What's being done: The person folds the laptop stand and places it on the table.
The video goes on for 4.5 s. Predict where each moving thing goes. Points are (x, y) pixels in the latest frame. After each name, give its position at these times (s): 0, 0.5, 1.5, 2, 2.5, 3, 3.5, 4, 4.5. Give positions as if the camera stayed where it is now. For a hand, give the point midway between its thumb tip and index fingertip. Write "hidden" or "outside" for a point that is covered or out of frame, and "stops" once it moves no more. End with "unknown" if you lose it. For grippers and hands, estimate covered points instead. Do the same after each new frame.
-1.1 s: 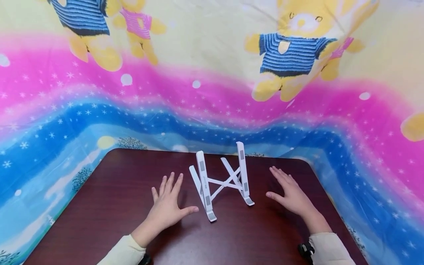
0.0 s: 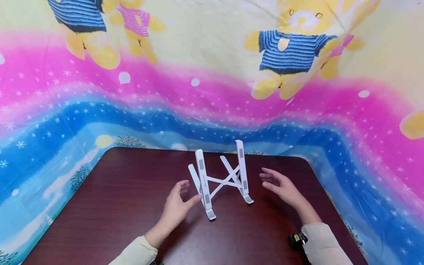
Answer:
left hand: (196, 189) (201, 192) (207, 194) (207, 194) (207, 194) (208, 193) (207, 191) stops
right hand: (265, 176) (260, 176) (250, 177) (246, 178) (245, 178) (246, 179) (246, 181) (247, 183) (246, 185)

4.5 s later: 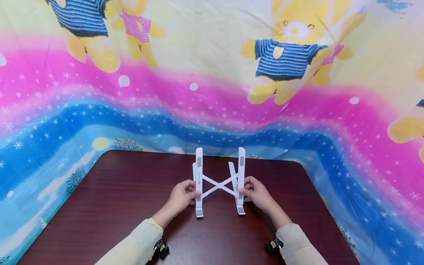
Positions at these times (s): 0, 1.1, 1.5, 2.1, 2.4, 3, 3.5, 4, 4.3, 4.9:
right hand: (243, 187) (240, 194) (239, 194) (239, 193) (239, 192) (238, 192) stops

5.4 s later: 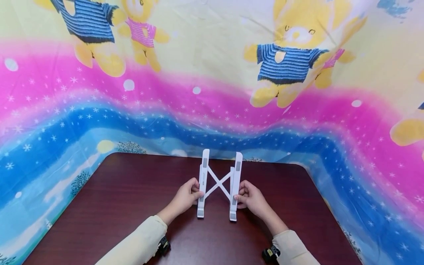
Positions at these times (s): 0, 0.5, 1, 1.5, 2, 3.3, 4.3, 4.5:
left hand: (203, 192) (204, 193) (205, 193) (206, 193) (207, 193) (210, 193) (214, 193) (215, 193)
right hand: (238, 195) (237, 194) (236, 195) (236, 194) (235, 194) (232, 194) (229, 193) (228, 193)

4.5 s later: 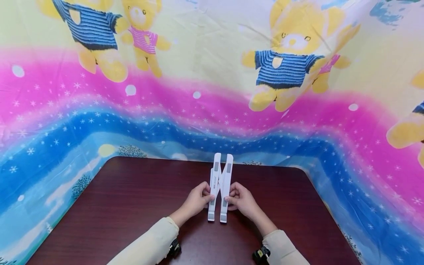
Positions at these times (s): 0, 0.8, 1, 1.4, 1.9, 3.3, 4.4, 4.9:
white folding laptop stand: (221, 187) (221, 188) (221, 188) (221, 189) (221, 189) (226, 189) (230, 190) (230, 189)
left hand: (215, 196) (219, 197) (219, 197) (220, 201) (219, 208) (219, 207) (218, 210) (221, 215)
right hand: (228, 196) (226, 196) (226, 196) (234, 180) (232, 159) (237, 162) (241, 163) (242, 163)

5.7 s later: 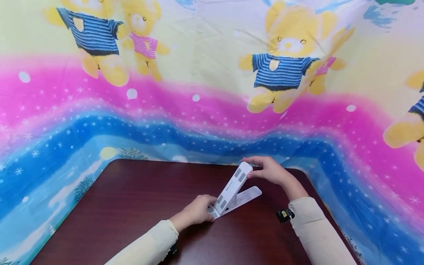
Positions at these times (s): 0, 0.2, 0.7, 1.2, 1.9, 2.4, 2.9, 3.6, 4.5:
left hand: (218, 211) (218, 211) (215, 206) (212, 202) (217, 192) (240, 173) (250, 172) stops
right hand: (246, 168) (247, 170) (248, 173) (245, 173) (250, 173) (260, 180) (265, 193) (262, 202) (261, 206)

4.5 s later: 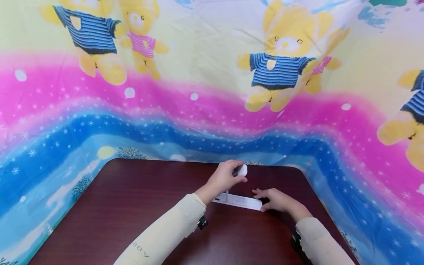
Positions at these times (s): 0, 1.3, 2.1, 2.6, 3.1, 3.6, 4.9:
white folding laptop stand: (231, 193) (231, 193) (232, 195) (231, 195) (231, 196) (229, 197) (224, 198)
left hand: (249, 171) (246, 170) (244, 170) (243, 170) (241, 171) (239, 172) (232, 173)
right hand: (259, 204) (254, 212) (251, 214) (249, 215) (247, 216) (243, 216) (231, 213)

